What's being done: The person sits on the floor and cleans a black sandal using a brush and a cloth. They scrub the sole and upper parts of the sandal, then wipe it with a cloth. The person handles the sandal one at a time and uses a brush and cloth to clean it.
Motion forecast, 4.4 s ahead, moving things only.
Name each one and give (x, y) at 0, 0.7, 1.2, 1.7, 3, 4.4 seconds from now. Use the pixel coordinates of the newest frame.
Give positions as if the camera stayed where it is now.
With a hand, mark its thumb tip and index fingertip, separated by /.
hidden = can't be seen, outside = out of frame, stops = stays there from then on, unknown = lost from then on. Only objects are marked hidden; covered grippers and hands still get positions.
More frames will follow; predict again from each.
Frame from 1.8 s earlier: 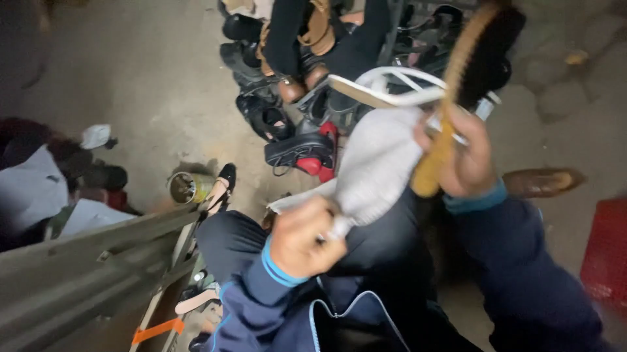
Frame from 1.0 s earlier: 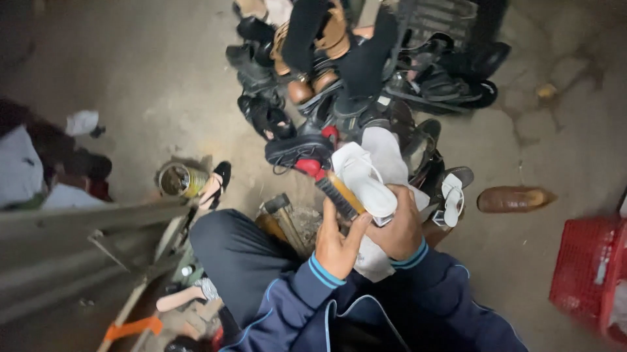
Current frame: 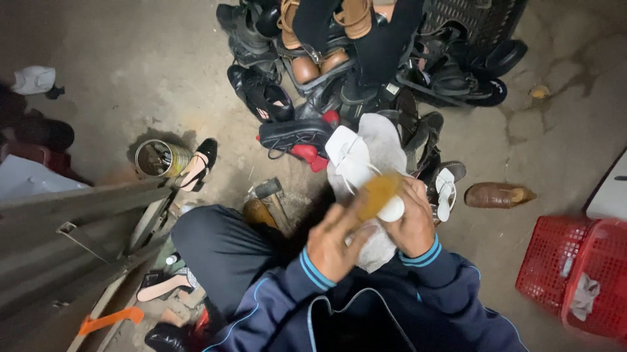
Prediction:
yellow wooden shoe brush: (374, 198) (346, 154) (339, 156) (343, 152) (351, 153) (374, 193)
white heeled sandal: (359, 171) (396, 189) (401, 188) (407, 170) (403, 172) (375, 191)
left hand: (371, 227)/(367, 200) (345, 179)/(342, 162) (341, 176)/(339, 151) (342, 175)/(335, 150) (348, 180)/(347, 155) (366, 220)/(372, 205)
right hand: (374, 204)/(382, 185) (408, 220)/(413, 193) (410, 221)/(418, 192) (430, 184)/(418, 159) (442, 175)/(404, 184) (387, 220)/(422, 180)

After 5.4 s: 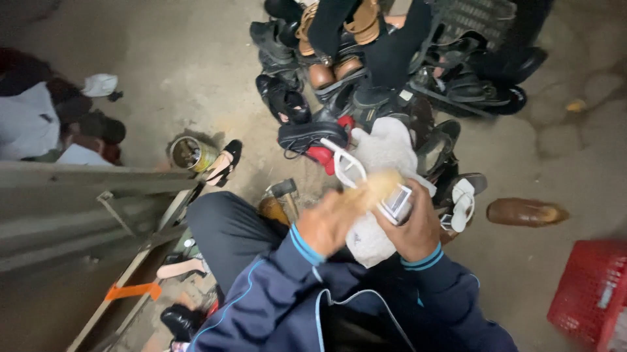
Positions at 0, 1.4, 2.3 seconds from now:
yellow wooden shoe brush: (372, 192) (368, 204) (305, 131)
white heeled sandal: (364, 182) (381, 206) (399, 137)
left hand: (364, 213)/(372, 201) (359, 223)/(364, 200) (307, 154)/(297, 131)
right hand: (376, 212)/(409, 181) (376, 233)/(417, 204) (410, 171)/(429, 159)

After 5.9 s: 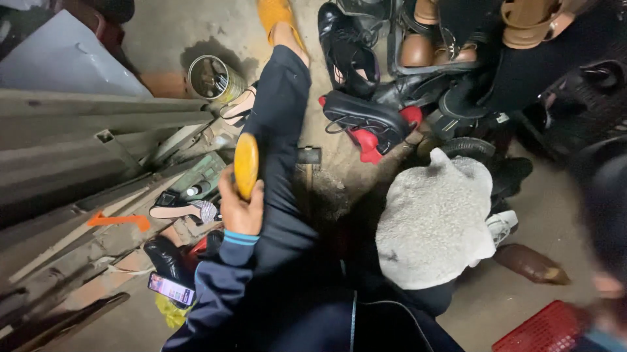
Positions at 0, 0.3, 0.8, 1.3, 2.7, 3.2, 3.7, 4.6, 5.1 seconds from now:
yellow wooden shoe brush: (246, 166) (298, 146) (355, 116) (359, 110) stops
black FASHION sandal: hidden (428, 216) (429, 210) (426, 213) (464, 245) (478, 240) (459, 259) (447, 268) (444, 265)
rubber mallet with wooden handle: (309, 157) (309, 157) (309, 157) (288, 160) (451, 257) (480, 298) (481, 274) (484, 236) (539, 246)
left hand: (261, 182)/(231, 168) (302, 168)/(303, 168) (347, 131)/(354, 141) (274, 59)/(280, 67) (376, 245)/(373, 234) (398, 261)/(402, 237) (394, 243)/(395, 240) (410, 225)/(408, 233) (426, 221)/(421, 226)

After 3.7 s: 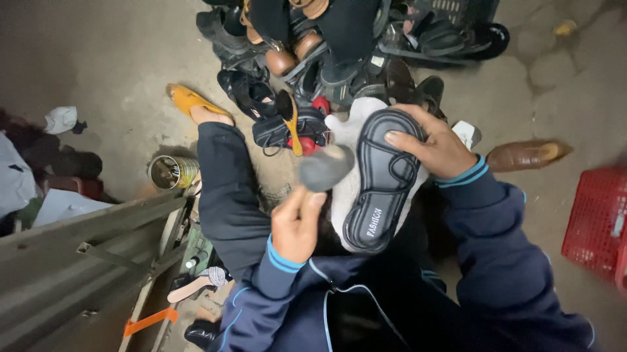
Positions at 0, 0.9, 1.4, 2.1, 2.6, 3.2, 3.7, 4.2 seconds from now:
black FASHION sandal: (382, 181) (372, 193) (369, 192) (379, 161) (386, 156) (407, 140) (421, 144) (407, 165)
rubber mallet with wooden handle: (324, 171) (293, 143) (317, 126) (312, 164) (309, 168) (298, 195) (306, 200) (308, 179)
left hand: (317, 195)/(321, 193) (308, 172)/(313, 180) (319, 163)/(321, 169) (320, 182)/(316, 180) (324, 185)/(323, 178) (307, 211)/(303, 199) (316, 215)/(313, 193) (316, 197)/(312, 190)
right hand: (387, 131)/(387, 106) (362, 155)/(366, 110) (358, 154)/(363, 122) (388, 118)/(406, 92) (404, 111)/(427, 88) (442, 113)/(464, 98) (468, 124)/(485, 118) (448, 162)/(457, 163)

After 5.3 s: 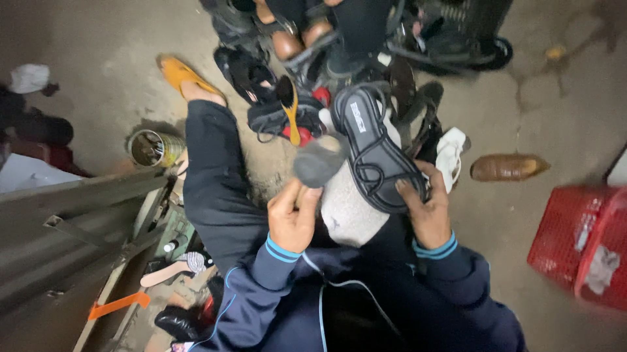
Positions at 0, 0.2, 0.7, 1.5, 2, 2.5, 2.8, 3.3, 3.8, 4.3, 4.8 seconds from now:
black FASHION sandal: (377, 150) (377, 155) (378, 152) (394, 127) (406, 117) (415, 123) (417, 119) (418, 137) (418, 139) (414, 139) (405, 148)
rubber mallet with wooden handle: (318, 163) (332, 170) (331, 169) (336, 187) (329, 167) (344, 181) (330, 173) (339, 177) (342, 172) (339, 173) (337, 174)
left hand: (314, 189)/(314, 174) (322, 189)/(319, 174) (321, 190)/(319, 178) (328, 203)/(325, 182) (325, 189)/(323, 182) (326, 205)/(325, 195) (318, 198)/(320, 180) (326, 198)/(325, 187) (336, 194)/(327, 173) (331, 193)/(322, 172) (327, 194)/(319, 171)
right hand: (403, 184)/(417, 163) (397, 189)/(412, 167) (380, 147)/(393, 135) (394, 135)/(414, 125) (398, 117)/(415, 110) (405, 124)/(425, 114) (404, 124)/(422, 113) (406, 139)/(427, 123) (407, 146)/(421, 134) (392, 194)/(404, 171) (416, 140)/(425, 121)

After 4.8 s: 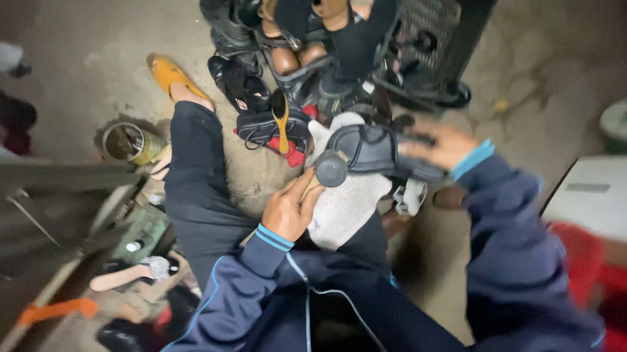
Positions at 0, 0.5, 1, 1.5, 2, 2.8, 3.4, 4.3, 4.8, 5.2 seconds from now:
black FASHION sandal: (392, 154) (369, 173) (354, 151) (353, 150) (353, 146) (363, 152) (363, 151) (379, 133) (383, 146) (387, 149)
rubber mallet with wooden handle: (330, 170) (328, 156) (328, 151) (318, 149) (327, 149) (326, 153) (345, 173) (340, 191) (348, 198) (334, 207)
left hand: (320, 188)/(313, 167) (321, 175)/(315, 155) (316, 173)/(316, 157) (316, 173)/(319, 165) (322, 168)/(323, 154) (316, 170)/(316, 163) (334, 190)/(330, 171) (328, 205)/(327, 183) (329, 212)/(331, 192) (316, 217)/(318, 194)
right hand: (402, 147)/(409, 134) (384, 184)/(392, 158) (374, 160)/(380, 140) (372, 157)/(380, 139) (369, 154)/(379, 137) (372, 102)/(379, 100) (379, 107)/(393, 99) (415, 101)/(431, 98) (415, 115)/(423, 112) (420, 125)/(428, 121)

